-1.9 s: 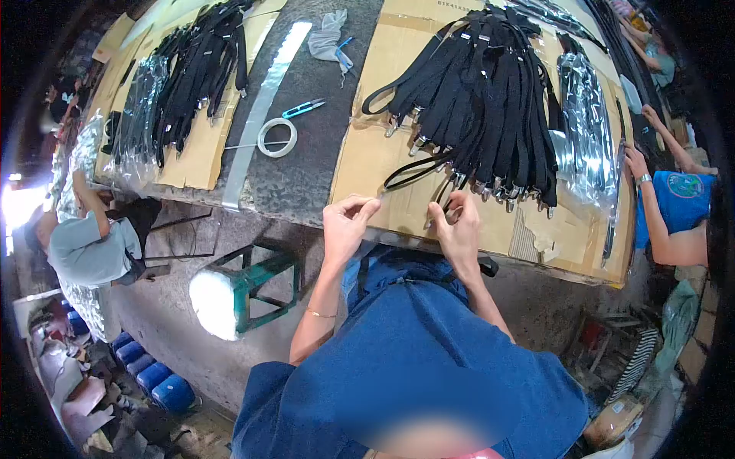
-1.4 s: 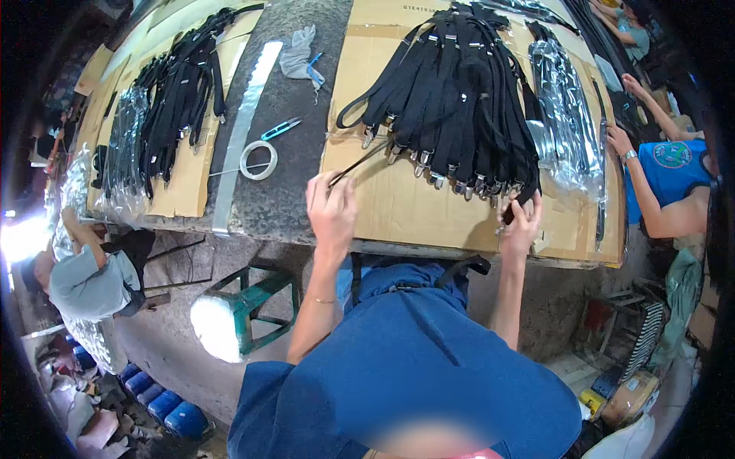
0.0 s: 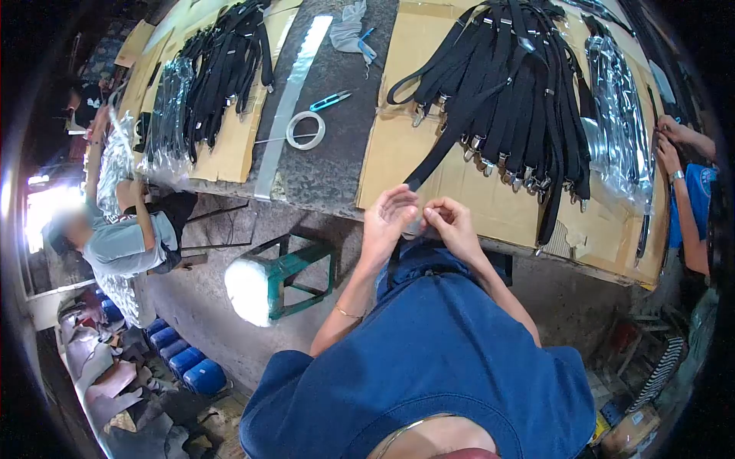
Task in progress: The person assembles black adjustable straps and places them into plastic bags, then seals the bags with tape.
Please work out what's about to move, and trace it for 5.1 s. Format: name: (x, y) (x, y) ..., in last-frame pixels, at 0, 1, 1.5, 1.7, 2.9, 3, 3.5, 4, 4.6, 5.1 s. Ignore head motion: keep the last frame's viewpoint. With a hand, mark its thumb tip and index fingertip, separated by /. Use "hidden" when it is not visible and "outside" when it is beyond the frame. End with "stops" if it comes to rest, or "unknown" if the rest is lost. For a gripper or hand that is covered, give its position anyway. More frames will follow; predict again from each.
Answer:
clear plastic sleeve: (413, 227) (394, 223) (409, 223) (412, 224) (423, 221) (425, 220) (430, 216) (425, 220) (421, 221) (421, 227)
left hand: (416, 202)/(414, 196) (403, 208)/(398, 207) (421, 213)/(414, 210) (422, 213)/(416, 210) (436, 208)/(435, 202) (439, 207)/(438, 203) (444, 200)/(444, 197) (436, 198)/(438, 200) (431, 203)/(430, 203) (435, 204)/(432, 181)
right hand: (424, 213)/(421, 214) (433, 176)/(435, 166) (438, 183)/(448, 157) (444, 183)/(456, 154) (438, 195)/(470, 144) (439, 193)/(471, 144) (442, 190)/(471, 143) (455, 161)/(448, 157) (445, 167)/(444, 159) (462, 149)/(461, 150)

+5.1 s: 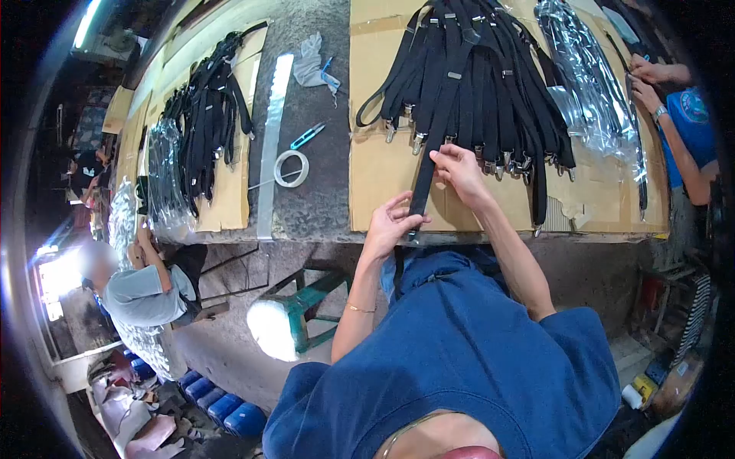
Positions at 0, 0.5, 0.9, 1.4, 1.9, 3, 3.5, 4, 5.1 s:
black suspenders with metal clips: (449, 98) (448, 100) (445, 98) (445, 87) (447, 85) (446, 85) (452, 69) (453, 70) (440, 60)
clear plastic sleeve: (412, 236) (422, 225) (426, 218) (430, 199) (435, 187) (431, 170) (430, 153) (435, 155) (429, 113)
left hand: (420, 211)/(414, 190) (439, 169)/(444, 171) (441, 147)/(447, 148) (432, 120)/(448, 128) (453, 117)/(449, 107) (451, 75)/(432, 58) (460, 55)/(448, 42) (463, 56)/(452, 45) (356, 86)/(329, 75)
right hand: (434, 152)/(434, 154) (446, 142)/(442, 149) (446, 123)/(445, 129) (450, 92)/(441, 90) (455, 64)/(449, 66) (454, 55)/(445, 60) (467, 48)/(464, 51) (472, 45)/(470, 40) (513, 188)/(519, 190)

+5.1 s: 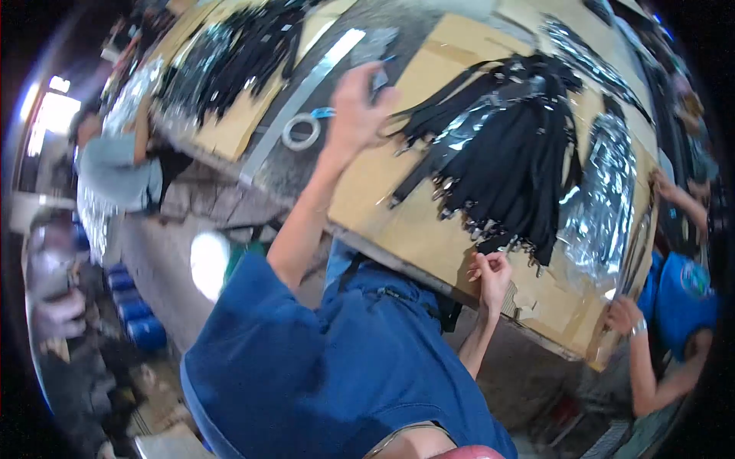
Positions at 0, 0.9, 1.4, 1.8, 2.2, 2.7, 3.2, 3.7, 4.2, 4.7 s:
black suspenders with metal clips: (482, 112) (467, 118) (463, 121) (463, 121) (467, 117) (529, 150) (530, 151) (529, 144) (533, 142) (535, 137)
clear plastic sleeve: hidden (285, 121) (272, 128) (160, 174) (192, 249) (383, 274) (441, 262) (453, 258) (466, 247) (462, 250)
left hand: (394, 95)/(378, 72) (252, 200)/(251, 197) (228, 201)/(229, 199) (107, 205)/(104, 205) (278, 294)/(274, 290) (401, 273)/(398, 270) (451, 255)/(450, 251) (463, 242)/(467, 242) (470, 245)/(477, 220) (479, 228)/(481, 212)
right hand: (481, 254)/(485, 259) (485, 249)/(485, 256) (483, 248)/(485, 256) (485, 251)/(485, 258) (484, 250)/(484, 254) (475, 256)/(488, 251) (475, 241)/(481, 235) (475, 229)/(473, 224) (490, 217)/(485, 229) (504, 206)/(494, 199)

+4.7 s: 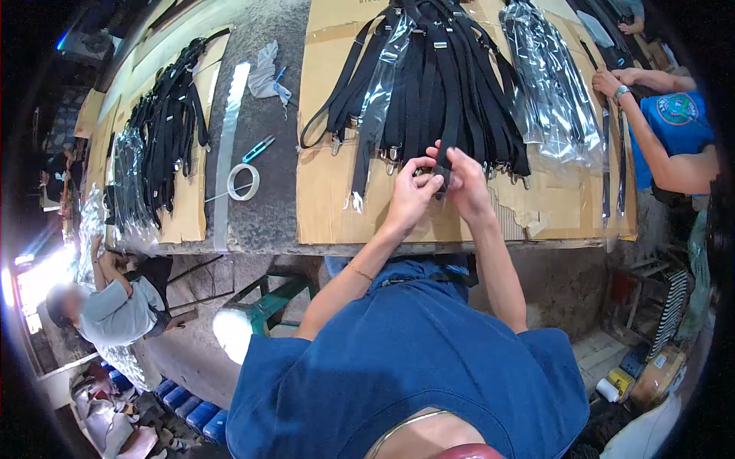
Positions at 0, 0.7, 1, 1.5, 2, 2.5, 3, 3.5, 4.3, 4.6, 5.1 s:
black suspenders with metal clips: (446, 63) (430, 61) (429, 44) (424, 53) (422, 44) (417, 31) (417, 29) (419, 10) hidden hidden hidden
clear plastic sleeve: (374, 112) (374, 112) (374, 112) (374, 112) (374, 112) (374, 112) (374, 112) (384, 90) (426, 22) (473, 25) (579, 15)
clear plastic sleeve: (438, 207) (440, 198) (444, 177) (439, 177) (445, 154) (447, 139) (450, 140) (445, 121) (517, 87) (541, 100) (598, 15)
left hand: (442, 178)/(436, 162) (443, 140)/(432, 137) (443, 112)/(430, 109) (431, 80)/(419, 79) (430, 51)/(419, 54) (417, 23)/(415, 24) (397, 24)/(375, 12) outside unknown
right hand: (453, 145)/(440, 144) (446, 95)/(441, 100) (433, 54)/(430, 62) (435, 29)/(427, 38) (423, 19)/(419, 27) (414, 13)/(417, 15) (420, 14)/(416, 14) (430, 9)/(429, 2) unknown

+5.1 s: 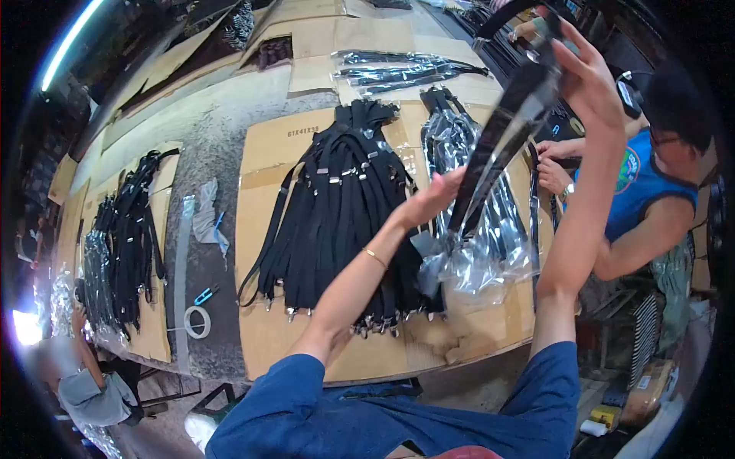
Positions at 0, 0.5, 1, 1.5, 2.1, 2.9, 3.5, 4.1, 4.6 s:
black suspenders with metal clips: (513, 103) (574, 125) (536, 108) (460, 171) (453, 175) (458, 182) (476, 162) stops
clear plastic sleeve: (480, 166) (548, 102) (521, 117) (457, 182) (452, 197) (452, 197) (452, 197) hidden hidden
clear plastic sleeve: (503, 161) (561, 106) (537, 120) (480, 176) (473, 190) (473, 190) (473, 190) hidden hidden
black suspenders with metal clips: hidden hidden hidden hidden hidden hidden (333, 187) (348, 171) (289, 272)
left hand: (437, 179)/(482, 169) (516, 186)/(513, 155) (514, 225)/(515, 228) (488, 238)/(500, 241) (476, 379)/(471, 380) (435, 316)/(437, 317) (238, 291)/(238, 294) (247, 318)/(240, 325) (304, 307)/(294, 272)
right hand: (558, 45)/(544, 13) outside (545, 8)/outside (450, 101)/(452, 86) (442, 101)/(451, 88) (426, 114)/(447, 102) (351, 188)/(360, 183) (333, 133)/(352, 126) (245, 279)/(233, 135)

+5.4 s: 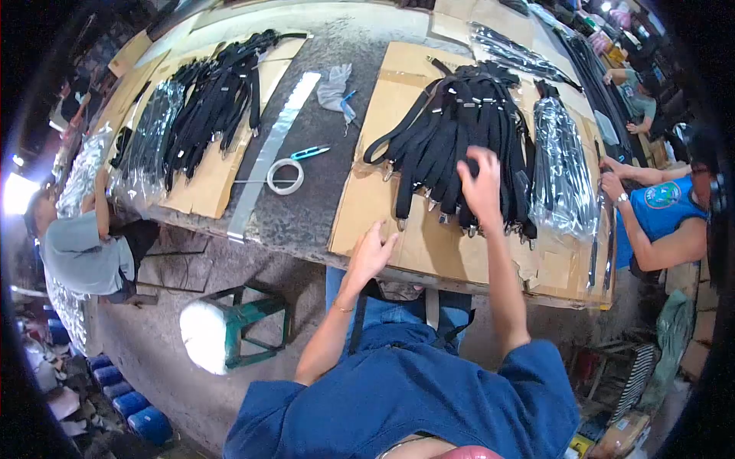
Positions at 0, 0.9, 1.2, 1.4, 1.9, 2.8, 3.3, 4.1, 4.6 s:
black suspenders with metal clips: (427, 138) (424, 144) (418, 144) (419, 143) (421, 141) (410, 151) stops
clear plastic sleeve: (270, 149) (270, 149) (267, 165) (263, 173) (179, 172) (292, 304) (308, 305) (328, 283) (331, 277)
left hand: (394, 235)/(383, 221) (239, 252)/(239, 251) (237, 257)/(238, 256) (229, 259)/(233, 257) (149, 183)/(160, 190) (276, 302)/(287, 294) (288, 281)/(299, 282) (317, 264)/(319, 263) (321, 257)/(322, 258)
right hand: (462, 166)/(472, 151) (404, 224)/(408, 220) (403, 224)/(406, 220) (402, 224)/(406, 221) (405, 223)/(409, 220) (324, 326)/(324, 330) (315, 315)/(314, 319) (333, 292)/(331, 293) (336, 289)/(334, 289)

